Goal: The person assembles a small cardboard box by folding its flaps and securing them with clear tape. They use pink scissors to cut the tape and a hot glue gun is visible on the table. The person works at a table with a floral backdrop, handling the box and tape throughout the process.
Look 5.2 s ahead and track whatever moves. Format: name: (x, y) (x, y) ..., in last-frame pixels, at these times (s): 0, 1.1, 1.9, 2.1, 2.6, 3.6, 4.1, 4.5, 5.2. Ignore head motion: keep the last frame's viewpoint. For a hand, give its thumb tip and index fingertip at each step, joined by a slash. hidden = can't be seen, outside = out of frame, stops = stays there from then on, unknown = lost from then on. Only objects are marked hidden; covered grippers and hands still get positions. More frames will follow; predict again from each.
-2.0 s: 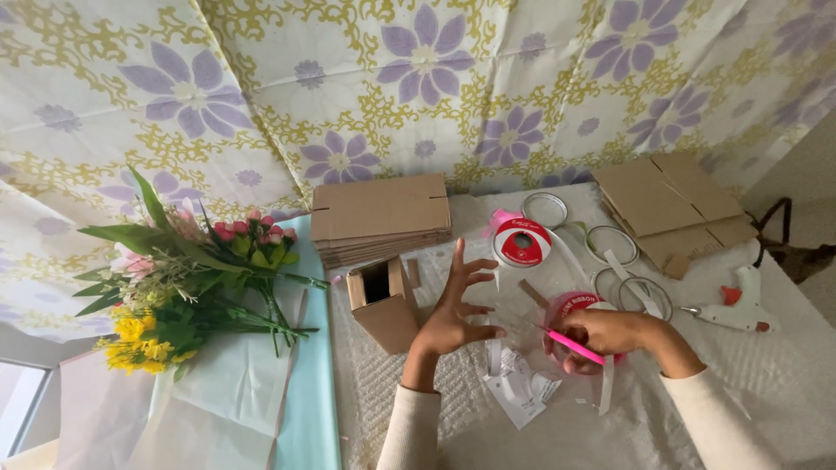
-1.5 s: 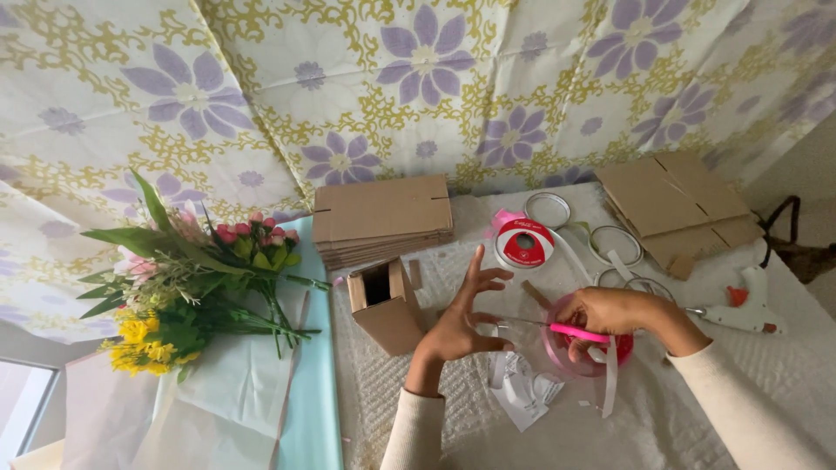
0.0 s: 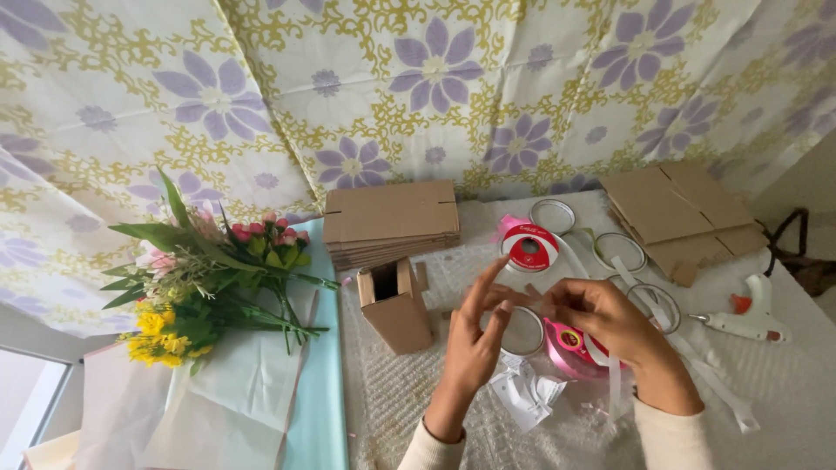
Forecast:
small cardboard box: (395, 307) (395, 307) (395, 307) (395, 307) (395, 307) (412, 307) stops
strip of clear tape: (529, 299) (527, 302) (539, 305) (535, 308) (486, 314) (454, 258) (434, 282) (436, 283) (434, 289)
left hand: (509, 300)/(508, 258) (499, 308)/(531, 309) (528, 325)/(537, 310) (531, 329)/(535, 310) (490, 342)/(490, 317) (420, 299)/(405, 291) stops
right hand: (544, 310)/(545, 315) (533, 329)/(528, 299) (535, 324)/(528, 279) (534, 333)/(524, 288) (484, 304)/(491, 310) (471, 292)/(467, 250) (437, 287)/(437, 269) (439, 292)/(438, 270) (439, 311)/(436, 272)

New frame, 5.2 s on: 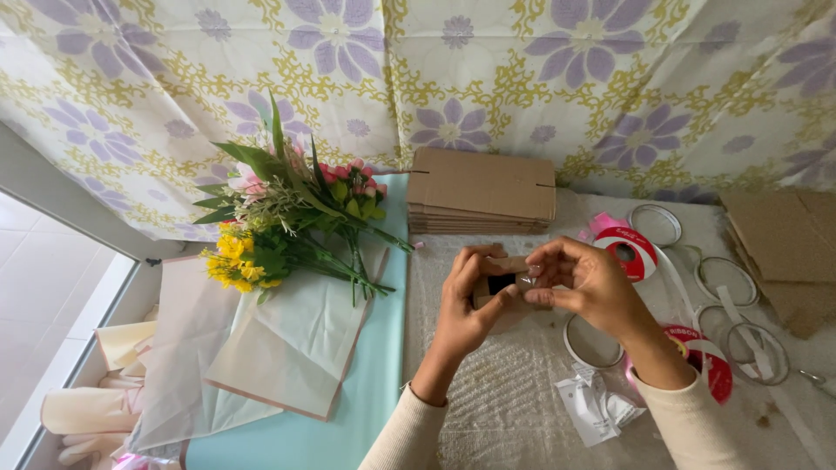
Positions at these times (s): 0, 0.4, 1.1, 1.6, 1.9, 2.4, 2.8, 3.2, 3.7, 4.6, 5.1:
left hand: (518, 287)/(505, 276) (518, 289)/(506, 279) (518, 290)/(505, 280) (515, 292)/(502, 277) (517, 292)/(504, 277) (514, 294)/(500, 276) (517, 290)/(510, 286) (525, 316)/(518, 306) (512, 307)/(506, 295) (523, 317)/(495, 301) (521, 328)/(506, 305)
right hand: (526, 303)/(532, 262) (528, 306)/(532, 260) (526, 295)/(526, 257) (525, 271)/(525, 251) (525, 263)/(527, 249) (516, 258)/(532, 238) (513, 261)/(534, 243) (525, 288)/(527, 244) (519, 279)/(524, 253) (530, 268)/(524, 268) (518, 277)/(521, 262)

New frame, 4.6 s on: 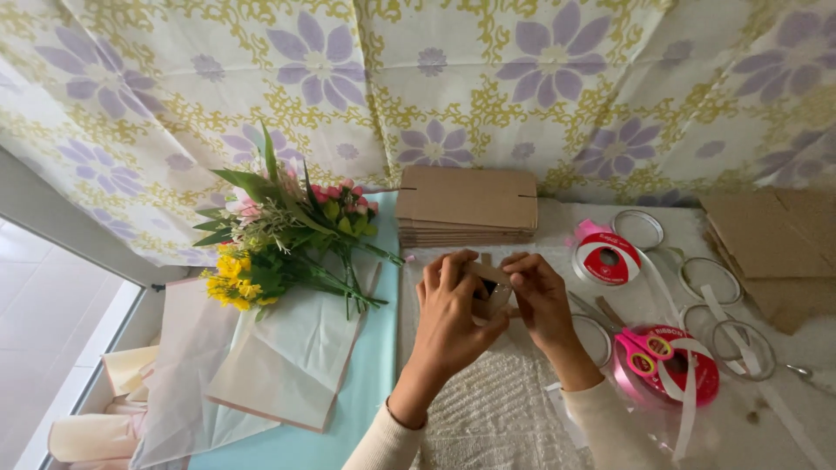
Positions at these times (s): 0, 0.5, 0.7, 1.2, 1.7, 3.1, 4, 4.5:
small cardboard box: (490, 290) (496, 295) (493, 293) (496, 293) (470, 284) (400, 298) stops
pink scissors: (632, 343) (632, 343) (632, 343) (632, 343) (632, 343) (584, 296) (576, 293) (617, 284)
clear tape roll: (590, 341) (590, 341) (590, 341) (590, 341) (590, 341) (553, 279) (551, 289) (545, 307)
left hand: (507, 320)/(479, 305) (506, 331)/(491, 309) (511, 310)/(497, 314) (496, 300)/(489, 286) (493, 303)/(444, 260) (542, 295)/(538, 267) (551, 303)/(557, 306) (517, 284)/(532, 274)
right hand: (512, 273)/(507, 274) (502, 283)/(505, 268) (502, 283)/(506, 267) (533, 279)/(517, 246) (481, 319)/(494, 256) (548, 320)/(576, 271) (539, 315)/(560, 287) (565, 307)/(582, 284)

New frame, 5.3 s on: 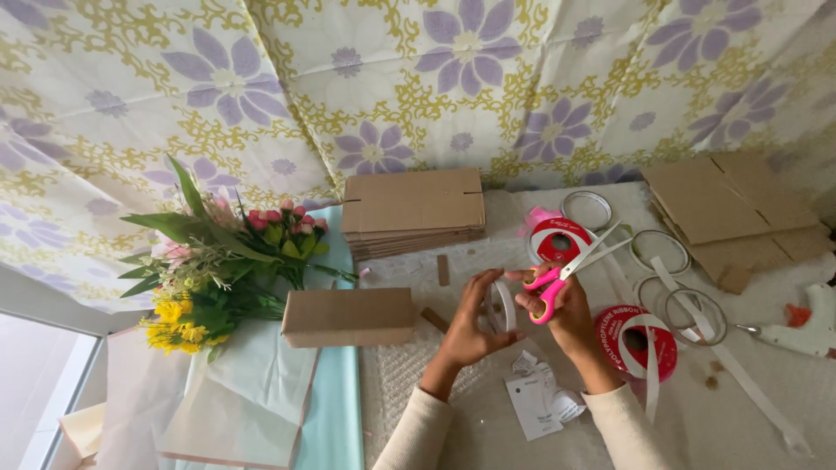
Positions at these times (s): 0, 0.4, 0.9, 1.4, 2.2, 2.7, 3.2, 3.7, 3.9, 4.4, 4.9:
pink scissors: (559, 277) (553, 283) (544, 264) (561, 334) (561, 332) (538, 334) (518, 317) (520, 319) (538, 331) (554, 339) (555, 327)
clear tape roll: (502, 307) (506, 316) (496, 340) (493, 340) (493, 358) (505, 352) (482, 345) (482, 359) (484, 357) (485, 384) (497, 437)
strip of clear tape: hidden hidden hidden hidden hidden hidden hidden (490, 303) (489, 301) (497, 315) (487, 280)
left hand: (522, 340)/(502, 272) (526, 346)/(517, 284) (523, 345)/(527, 297) (514, 336)/(512, 288) (507, 329)/(518, 285) (499, 313)/(490, 258) (486, 305)/(463, 246) (500, 353)/(483, 250) (503, 355)/(471, 244) (504, 383)/(491, 254) (487, 289)/(460, 230)
right hand: (514, 295)/(535, 274) (519, 299)/(538, 279) (519, 291)/(533, 258) (570, 384)/(564, 352) (574, 380)/(558, 347) (513, 383)/(495, 315) (479, 353)/(490, 301) (489, 358)/(482, 317) (531, 380)/(516, 333) (569, 384)/(557, 351) (550, 354)/(560, 292)

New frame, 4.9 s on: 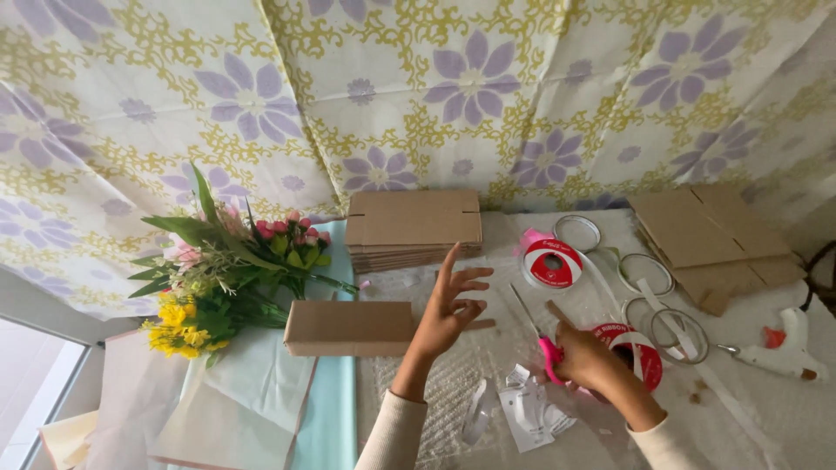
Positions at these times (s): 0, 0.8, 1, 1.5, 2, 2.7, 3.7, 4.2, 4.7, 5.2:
small cardboard box: (350, 328) (350, 328) (350, 328) (350, 328) (350, 328) (350, 328) (350, 328) (352, 319) (427, 319) (425, 331)
pink scissors: (545, 343) (525, 354) stops
strip of clear tape: (481, 295) (487, 311) (490, 276) (490, 286) (487, 287) (488, 289) (442, 305) hidden hidden hidden
left hand: (481, 303)/(457, 246) (475, 333)/(477, 264) (463, 308)/(465, 256) (462, 306)/(482, 286) (467, 308)/(485, 285) (474, 316)/(493, 295) (435, 341)/(448, 316) (345, 358)/(306, 326) (444, 345)/(414, 292) (440, 348)/(424, 282)
right hand: (540, 371)/(550, 312) (489, 307)/(490, 303) (511, 295)/(511, 297) (498, 300)/(505, 272) (489, 306)/(495, 277) (486, 308)/(491, 275) (436, 291)/(438, 293) (385, 356)/(399, 268) (461, 341)/(464, 273) (451, 357)/(487, 264)

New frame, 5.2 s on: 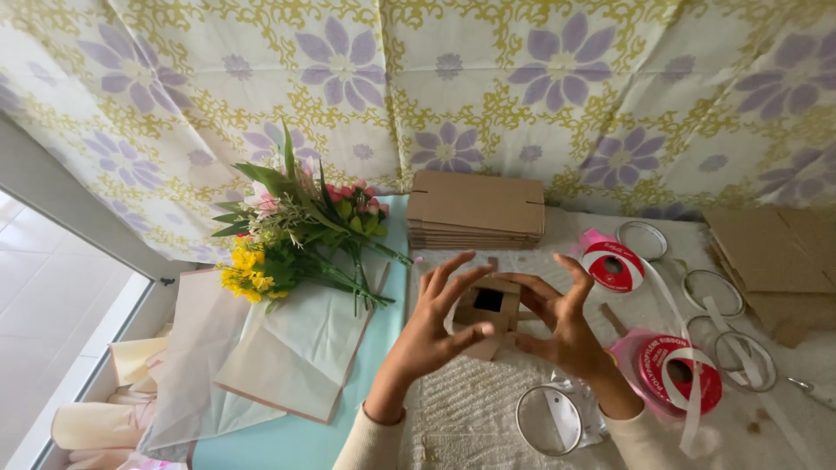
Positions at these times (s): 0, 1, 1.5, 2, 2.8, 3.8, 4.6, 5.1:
small cardboard box: (486, 315) (488, 303) (489, 303) (492, 307) (493, 307) stops
strip of clear tape: hidden (522, 305) (521, 299) (519, 308) (525, 296) (516, 285) hidden hidden
left hand: (499, 333)/(490, 266) (510, 316)/(512, 279) (510, 316)/(514, 280) (509, 318)/(514, 282) (505, 318)/(513, 286) (503, 319)/(508, 276) (500, 310)/(511, 281) (500, 310)/(512, 286)
right hand: (504, 345)/(555, 257) (525, 299)/(526, 291) (520, 300)/(523, 290) (516, 321)/(523, 294) (517, 311)/(517, 284) (514, 282)/(524, 290) (518, 312)/(519, 290) (506, 329)/(512, 333)

